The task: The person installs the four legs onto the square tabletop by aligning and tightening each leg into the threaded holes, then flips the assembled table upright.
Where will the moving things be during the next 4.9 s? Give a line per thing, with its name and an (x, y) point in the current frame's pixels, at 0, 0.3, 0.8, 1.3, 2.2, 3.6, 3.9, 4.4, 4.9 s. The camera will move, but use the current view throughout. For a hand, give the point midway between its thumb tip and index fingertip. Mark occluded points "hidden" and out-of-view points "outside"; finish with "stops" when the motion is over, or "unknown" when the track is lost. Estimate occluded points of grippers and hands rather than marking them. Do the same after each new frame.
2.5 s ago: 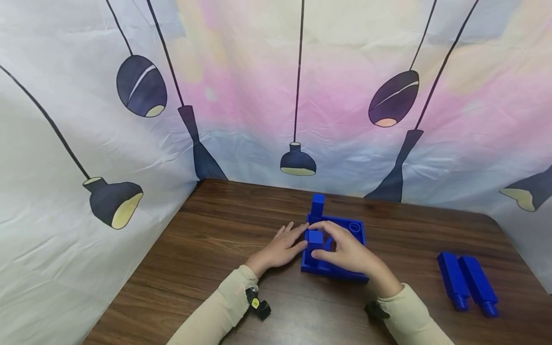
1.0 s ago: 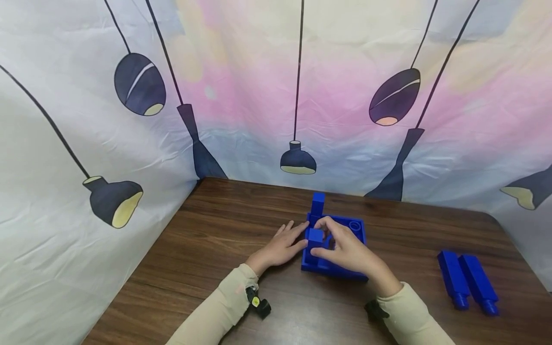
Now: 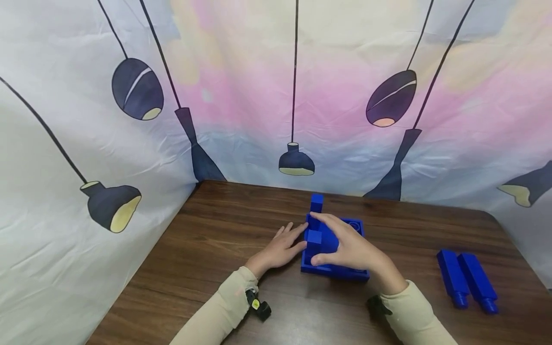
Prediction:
blue square table leg: (453, 277) (453, 277) (453, 277) (453, 277) (453, 277) hidden hidden (436, 278) (437, 281)
right hand: (303, 236) (302, 237) (304, 240) (318, 243) (360, 246) (392, 252) (388, 251) (412, 262) (417, 266)

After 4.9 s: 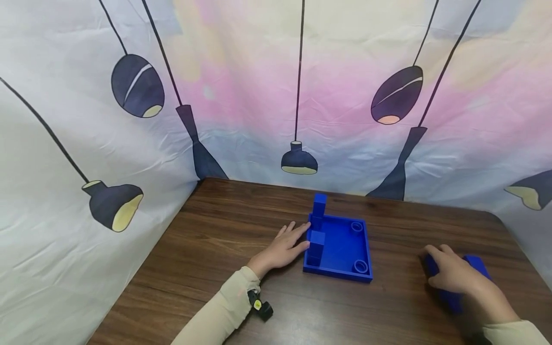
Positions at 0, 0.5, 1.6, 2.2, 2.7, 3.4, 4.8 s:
blue square table leg: (442, 282) (437, 276) (412, 253) (396, 240) (382, 233) (371, 220) (361, 219)
right hand: (421, 266) (415, 259) (398, 241) (386, 230) (372, 222) (363, 208) (355, 211)

